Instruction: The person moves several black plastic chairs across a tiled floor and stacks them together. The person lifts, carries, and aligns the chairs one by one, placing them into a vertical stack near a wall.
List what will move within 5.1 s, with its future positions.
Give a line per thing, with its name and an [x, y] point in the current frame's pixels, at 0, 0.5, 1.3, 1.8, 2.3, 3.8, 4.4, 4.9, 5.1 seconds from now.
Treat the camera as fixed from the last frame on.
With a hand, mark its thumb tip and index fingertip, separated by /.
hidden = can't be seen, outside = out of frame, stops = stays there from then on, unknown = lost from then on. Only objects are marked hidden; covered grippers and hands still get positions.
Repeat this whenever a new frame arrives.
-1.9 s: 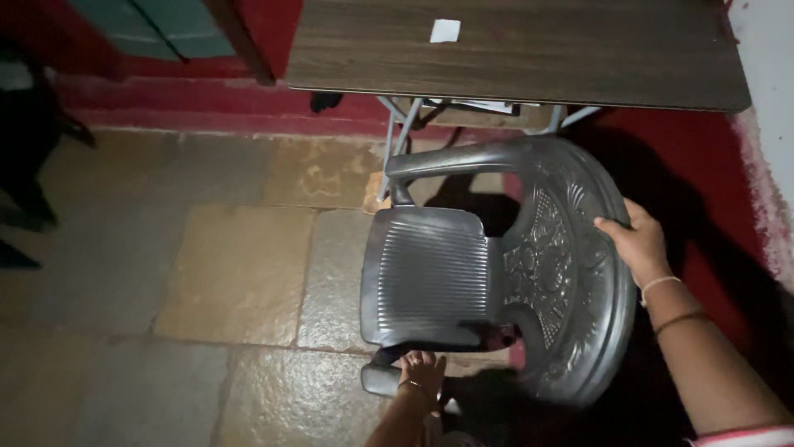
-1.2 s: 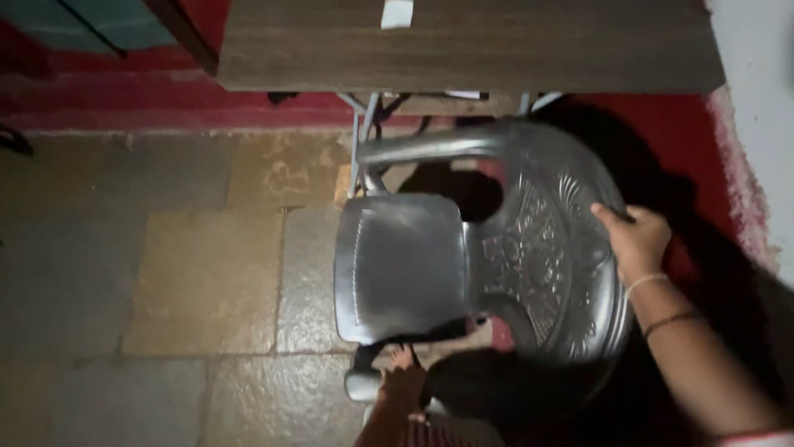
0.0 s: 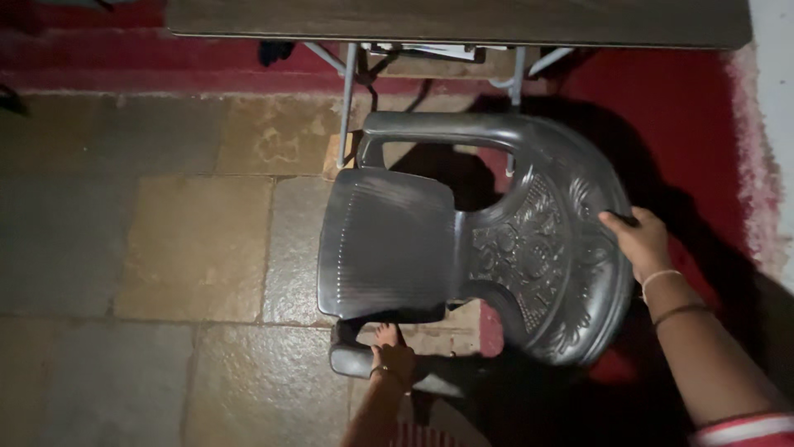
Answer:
glossy round-backed plastic chair: [469, 246] [401, 222] stops
left hand: [413, 368]/[406, 351] [391, 306]/[389, 265] [232, 436]/[179, 416] outside outside outside outside outside outside
right hand: [600, 216]/[625, 210] [554, 238]/[578, 202] [455, 215]/[474, 179] [273, 297]/[272, 252] [107, 359]/[88, 314] outside outside outside outside

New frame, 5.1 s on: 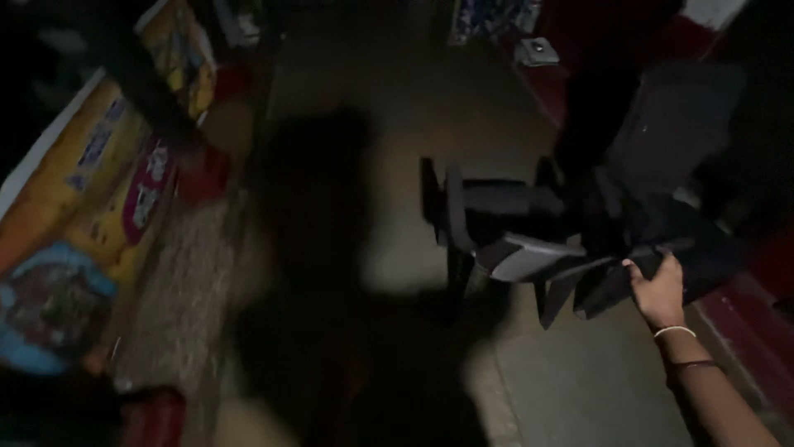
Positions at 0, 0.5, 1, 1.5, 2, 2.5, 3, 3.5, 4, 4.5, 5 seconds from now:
dark mesh-backed plastic armchair: [521, 242] [527, 220] [519, 254] [497, 278] [506, 279] [499, 266] [482, 282] [482, 269] [485, 284] [489, 325] [458, 373]
left hand: [368, 375]/[361, 336] [420, 214]/[422, 176] [512, 293]/[529, 264] [476, 340]/[500, 331] [467, 329]/[489, 332] [473, 315]/[492, 313] [433, 319]/[466, 318] [428, 319]/[470, 302] [440, 363]/[451, 349] [422, 375]/[429, 381] [360, 359]/[365, 370]
right hand: [627, 262]/[661, 249] [623, 247]/[647, 234] [650, 270]/[693, 287] [576, 338]/[589, 361] [527, 354]/[526, 373] [505, 325]/[503, 332] [521, 344]/[533, 365] [627, 338]/[675, 349] [614, 335]/[638, 350] outside outside

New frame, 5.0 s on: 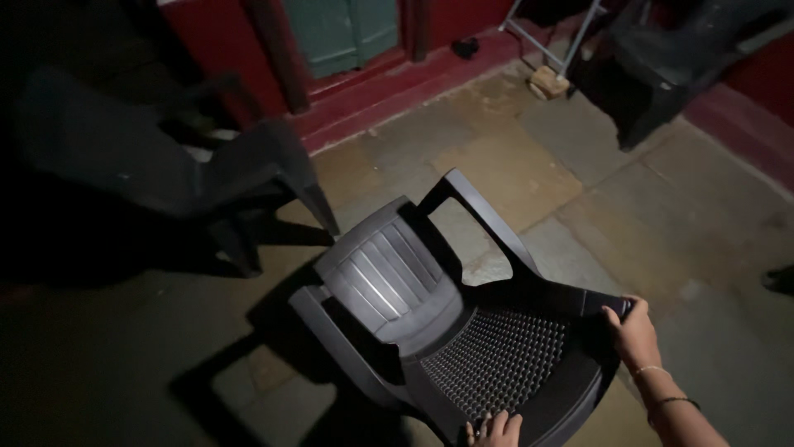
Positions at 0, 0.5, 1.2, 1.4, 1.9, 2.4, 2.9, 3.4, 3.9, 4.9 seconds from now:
dark mesh-backed plastic armchair: [453, 323] [453, 339] [490, 316] [547, 294] [590, 319] [595, 290] [629, 230] [707, 210] [783, 224] outside
left hand: [520, 426]/[522, 416] outside [461, 416]/[486, 393] [506, 365]/[518, 323] [550, 260]/[565, 248] [572, 211]/[569, 202] [665, 150]/[665, 125] [686, 193]/[680, 173] [791, 221]/[775, 219] outside
right hand: [604, 306]/[629, 298] [641, 376]/[668, 380] [639, 433]/[671, 439] [631, 433]/[648, 437] [505, 383]/[528, 360] [478, 356]/[518, 324] [536, 270]/[572, 247] [666, 188]/[706, 181] outside outside

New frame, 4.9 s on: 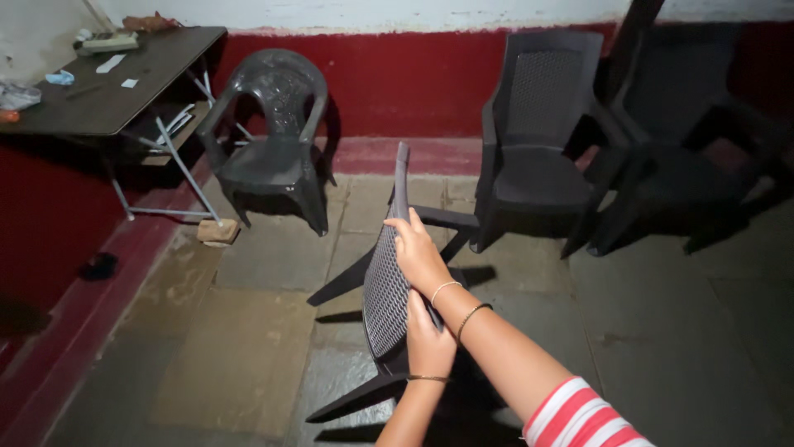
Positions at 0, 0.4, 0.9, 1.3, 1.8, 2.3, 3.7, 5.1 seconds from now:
dark mesh-backed plastic armchair: [409, 292] [428, 264] [455, 252] [453, 245] [437, 242] [420, 229] [408, 165] [363, 122]
left hand: [456, 302]/[419, 277] [460, 259]/[433, 242] [446, 224]/[425, 201] [425, 174]/[412, 182] [387, 149]/[375, 165] [377, 118]/[371, 136] [421, 92]/[410, 98] [333, 55]/[329, 58]
right hand: [398, 235]/[387, 219] [409, 213]/[403, 191] [444, 178]/[430, 156] [452, 163]/[447, 140] [465, 166]/[470, 148] [478, 192]/[481, 173] [444, 145]/[445, 111] [388, 80]/[388, 63]

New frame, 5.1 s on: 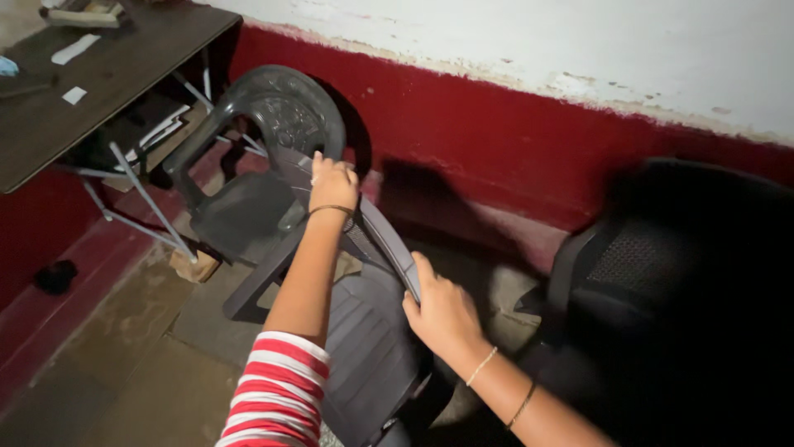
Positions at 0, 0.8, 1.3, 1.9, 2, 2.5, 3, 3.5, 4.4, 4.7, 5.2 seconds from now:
dark mesh-backed plastic armchair: [366, 304] [387, 298] [425, 275] [478, 234] [482, 229] [488, 232] [470, 230] stops
left hand: [350, 170]/[347, 168] [339, 179]/[326, 183] [445, 203]/[409, 174] [387, 337]/[347, 324] [384, 350]/[344, 337] [386, 376]/[345, 365] [426, 322]/[390, 299] [390, 409]/[347, 398] outside outside outside
right hand: [409, 294]/[419, 254] [451, 267]/[463, 253] [487, 210]/[498, 200] [544, 154]/[548, 135] [551, 141]/[556, 120] [576, 155]/[572, 130] [576, 156]/[573, 132] [548, 242]/[537, 220] [606, 422]/[591, 386] [658, 441]/[647, 397] [750, 428]/[743, 384]

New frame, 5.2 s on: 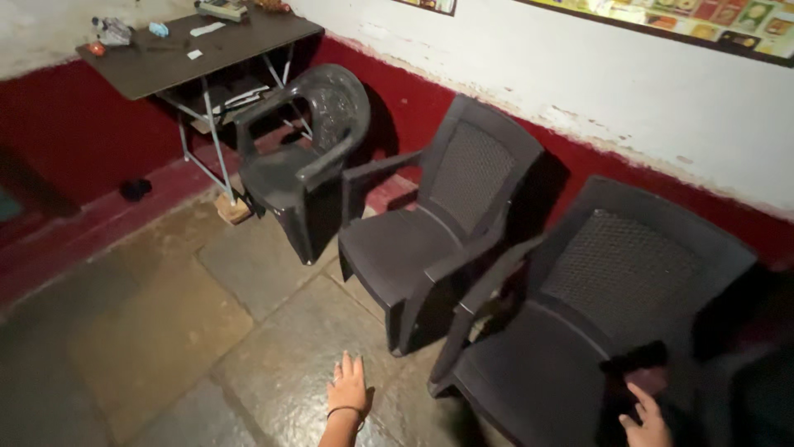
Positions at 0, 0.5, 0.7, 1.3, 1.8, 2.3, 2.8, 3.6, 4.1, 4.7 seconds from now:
dark mesh-backed plastic armchair: [757, 410] [757, 410] [757, 410] [757, 410] [757, 410] [757, 410] [757, 410] [775, 391] [756, 381] [757, 421]
left hand: [373, 392]/[358, 356] [500, 399]/[492, 355] [544, 386]/[538, 344] [582, 347]/[573, 331] [688, 380]/[672, 349] [751, 403]/[715, 364] [672, 444]/[637, 414] outside/[669, 416] outside/[704, 446] outside
right hand: [615, 410]/[625, 376] outside outside outside outside outside outside outside outside outside

